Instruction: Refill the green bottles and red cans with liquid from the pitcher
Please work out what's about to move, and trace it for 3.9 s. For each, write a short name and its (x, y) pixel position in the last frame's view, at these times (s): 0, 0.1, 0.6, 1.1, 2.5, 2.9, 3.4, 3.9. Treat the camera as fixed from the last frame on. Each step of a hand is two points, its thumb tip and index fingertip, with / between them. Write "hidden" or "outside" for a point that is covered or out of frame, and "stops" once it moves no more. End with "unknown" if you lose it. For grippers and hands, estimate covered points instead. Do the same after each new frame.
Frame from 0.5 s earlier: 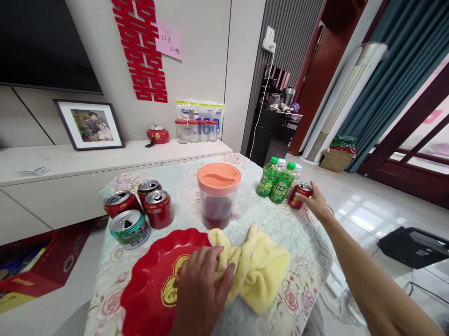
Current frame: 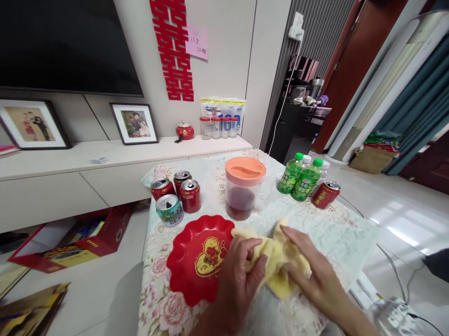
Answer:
yellow cloth: (275, 259) (277, 258) (294, 249) stops
red drink can: (190, 196) (190, 196) (190, 196) (191, 195) (208, 236) (214, 233) stops
left hand: (260, 255)/(262, 246) (266, 264)/(267, 256) (240, 251)/(248, 239) (188, 194)/(185, 179) (209, 231)/(201, 211) (219, 238)/(204, 219) stops
right hand: (286, 258)/(284, 231) (273, 275)/(267, 246) (278, 250)/(271, 231) (274, 255)/(278, 237) (275, 252)/(275, 237) (276, 254)/(275, 240) (274, 191)/(274, 185) (270, 177)/(271, 192)

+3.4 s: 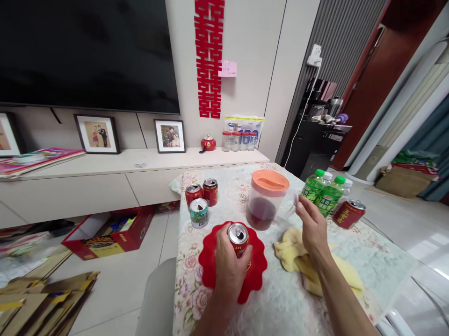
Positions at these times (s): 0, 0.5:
right hand: (297, 202)/(296, 197) (293, 190)/(293, 204)

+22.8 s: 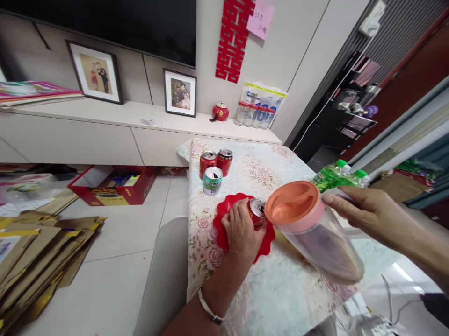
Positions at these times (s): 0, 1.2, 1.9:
clear pitcher with orange lid: (316, 231) (314, 192) (306, 190)
right hand: (324, 197)/(342, 213) (386, 166)/(368, 195) (360, 173)/(355, 195)

